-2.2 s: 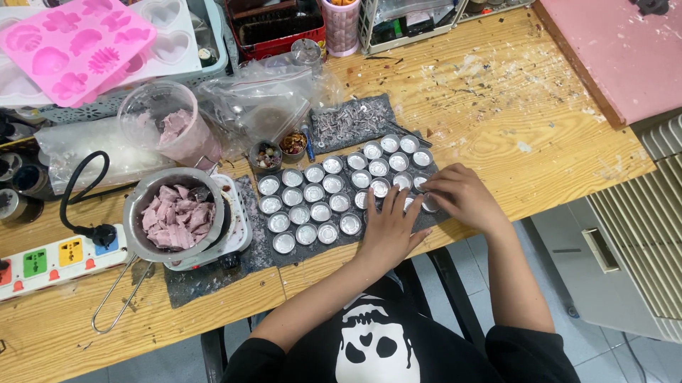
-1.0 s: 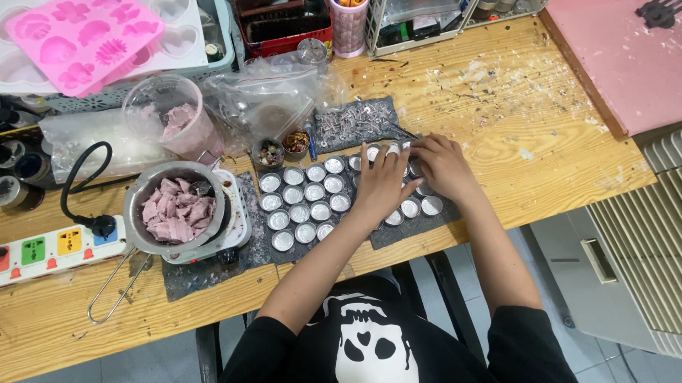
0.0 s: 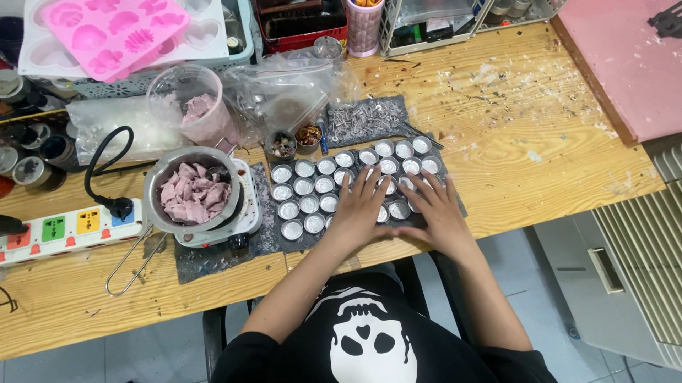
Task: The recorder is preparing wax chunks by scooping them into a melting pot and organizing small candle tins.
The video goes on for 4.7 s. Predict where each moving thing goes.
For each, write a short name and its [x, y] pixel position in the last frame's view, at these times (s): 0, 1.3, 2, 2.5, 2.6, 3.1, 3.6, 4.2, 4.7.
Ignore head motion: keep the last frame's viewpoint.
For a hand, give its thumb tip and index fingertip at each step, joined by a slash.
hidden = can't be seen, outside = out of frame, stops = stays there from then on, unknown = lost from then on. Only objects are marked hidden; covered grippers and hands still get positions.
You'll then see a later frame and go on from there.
metal spoon: [226, 162] [226, 162] [208, 175] [197, 179] [191, 181] [190, 208] [201, 206] [211, 175] [233, 160]
left hand: [395, 234]/[386, 175] [357, 214]/[348, 184] [156, 249]/[126, 232] [162, 242]/[144, 224] [163, 242]/[142, 225] [166, 241]/[146, 226] [169, 242]/[154, 227] stops
right hand: [395, 231]/[402, 184] [370, 194]/[371, 176] [199, 182]/[198, 175] [207, 199]/[180, 191] [202, 194]/[174, 186] [197, 219]/[175, 213] [207, 215]/[178, 210] [201, 185]/[191, 180] [219, 142]/[226, 152]

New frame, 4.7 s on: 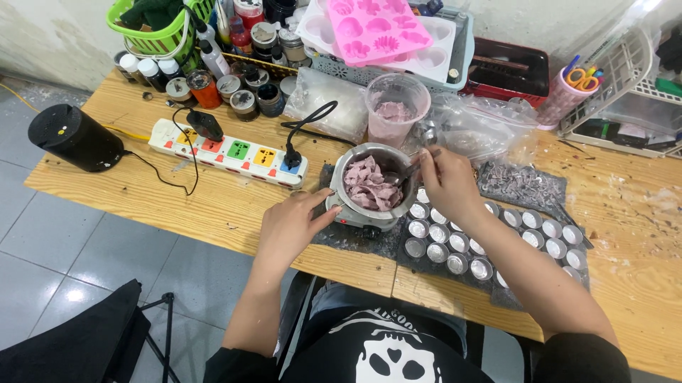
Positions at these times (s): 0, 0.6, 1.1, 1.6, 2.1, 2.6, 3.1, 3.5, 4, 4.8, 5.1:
metal spoon: [409, 171] [392, 192] [401, 183] [403, 197] [396, 189] [393, 180] [401, 175] [404, 177] [395, 181] [428, 188] [418, 188]
left hand: [339, 212]/[329, 193] [340, 212]/[328, 193] [339, 213]/[329, 194] [339, 212]/[328, 193] [338, 210]/[324, 191] [339, 209]/[326, 190] [338, 211]/[324, 191] [334, 208]/[314, 176] [336, 209]/[326, 189] stops
right hand: [422, 155]/[418, 164] [398, 207]/[395, 196] [414, 204]/[399, 196] [413, 209]/[412, 198] [408, 209]/[402, 197] [405, 194]/[400, 183] [416, 187]/[410, 175] [421, 184]/[416, 174] [406, 205]/[401, 193] [466, 215]/[452, 203] [457, 214]/[444, 200]

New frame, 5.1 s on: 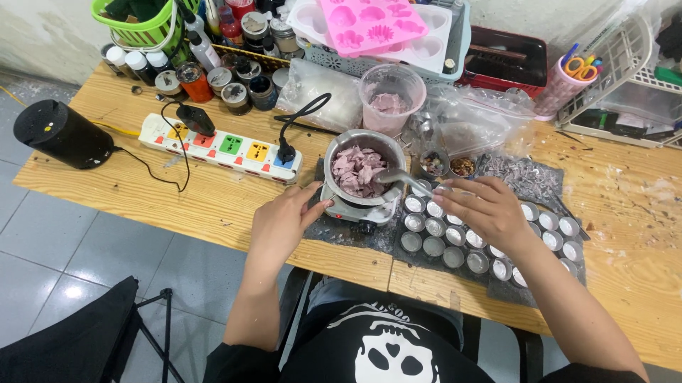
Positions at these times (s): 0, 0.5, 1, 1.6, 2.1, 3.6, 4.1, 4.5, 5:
clear plastic cup of pink wax: [390, 100] [390, 100] [390, 100] [390, 100] [384, 96] [395, 56] [652, 127] [586, 247] [555, 225]
metal spoon: [411, 182] [423, 175] [434, 177] [461, 111] hidden [419, 65] [656, 176] [618, 259] [568, 243]
left hand: [329, 205]/[318, 185] [328, 204]/[318, 184] [329, 204]/[318, 184] [326, 207]/[312, 190] [324, 207]/[314, 183] [397, 97]/[373, 22] [593, 185]/[528, 39] [581, 267]/[542, 187] [539, 239]/[550, 219]
right hand: [450, 208]/[437, 194] [459, 205]/[451, 196] [468, 214]/[459, 203] [500, 111]/[482, 108] [377, 120]/[395, 55] [383, 77]/[413, 13] [651, 179]/outside [681, 265]/outside [577, 258]/[586, 255]

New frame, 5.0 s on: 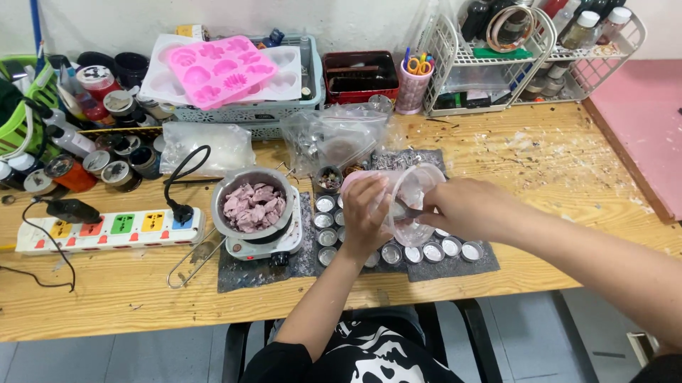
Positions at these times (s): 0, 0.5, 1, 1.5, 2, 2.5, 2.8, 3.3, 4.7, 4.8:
clear plastic cup of pink wax: [396, 200] [374, 187] [385, 182] [389, 148] [411, 148] [401, 155] [403, 159] [419, 156] [385, 160] [374, 159]
metal spoon: [416, 211] [449, 156] [432, 165] [440, 160] [460, 159] [438, 186] [437, 191] [453, 190] [429, 208] [421, 205]
left hand: [406, 215]/[390, 197] [388, 197]/[360, 155] [374, 174]/[377, 152] [375, 194]/[379, 176] [355, 177]/[384, 168] [349, 188]/[376, 190] [351, 182]/[372, 174] [351, 179]/[384, 187] [393, 215]/[348, 158] [393, 203]/[344, 155]
right hand: [423, 221]/[434, 215] [460, 174]/[467, 192] [400, 210]/[425, 191] [381, 185]/[413, 177] [393, 184]/[412, 155] [371, 186]/[398, 168] [370, 186]/[400, 169] [384, 178]/[424, 162] [355, 196]/[397, 162] [371, 188]/[406, 160]

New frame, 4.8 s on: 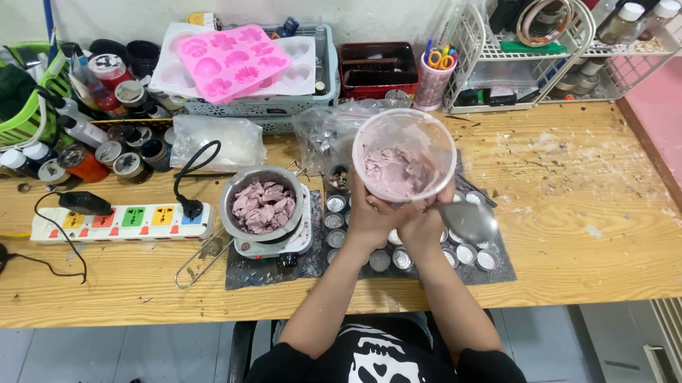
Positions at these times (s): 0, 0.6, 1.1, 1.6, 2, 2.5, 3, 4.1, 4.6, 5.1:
clear plastic cup of pink wax: [403, 160] [398, 186] [399, 191] [395, 194] [396, 200] [394, 204] [401, 193] [400, 197] [405, 202] [407, 201]
metal spoon: [453, 213] [472, 176] [413, 172] [406, 175] [407, 183] [404, 195] hidden hidden hidden hidden
left hand: [420, 207]/[369, 153] [409, 209]/[366, 157] [413, 204]/[368, 164] [411, 200]/[368, 171] [408, 201]/[372, 173] [412, 209]/[382, 176] [406, 197]/[384, 171] [410, 204]/[382, 170] [413, 204]/[391, 176] [410, 202]/[389, 177]
right hand: [399, 192]/[438, 161] [503, 173]/[496, 195] [447, 186]/[450, 180] [437, 191]/[436, 181] [435, 196]/[430, 177] [435, 213]/[430, 189] [432, 205]/[430, 196] [422, 201]/[421, 189] [422, 207]/[424, 205] [439, 208]/[435, 206]

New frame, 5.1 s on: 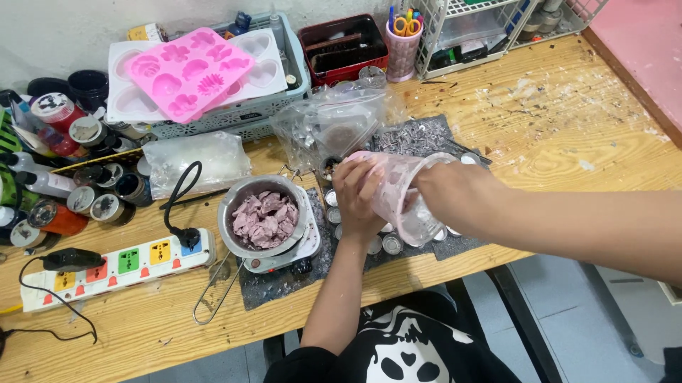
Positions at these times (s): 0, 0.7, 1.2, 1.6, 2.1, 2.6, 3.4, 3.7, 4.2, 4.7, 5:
clear plastic cup of pink wax: [401, 193] [391, 193] [397, 201] [400, 199] [395, 197] [384, 165] [384, 184] [397, 192] [399, 198] [405, 204] [408, 207]
metal spoon: hidden hidden hidden hidden hidden [446, 161] [310, 157] [398, 190] hidden hidden hidden
left hand: [404, 191]/[378, 172] [405, 200]/[378, 175] [401, 202]/[389, 179] [410, 205]/[387, 168] [405, 214]/[381, 169] [406, 192]/[369, 151] [402, 191]/[349, 154] [407, 197]/[359, 171] [404, 199]/[380, 179] [412, 206]/[387, 179] [412, 211]/[391, 180]
right hand: [434, 193]/[430, 190] [428, 205]/[408, 209] [410, 208]/[402, 210] [408, 201]/[408, 205] [398, 214]/[389, 201] [389, 166]/[415, 172] [321, 161]/[341, 152] [429, 197]/[431, 190] [422, 198]/[419, 197] [432, 208]/[423, 212] [432, 215]/[419, 219]

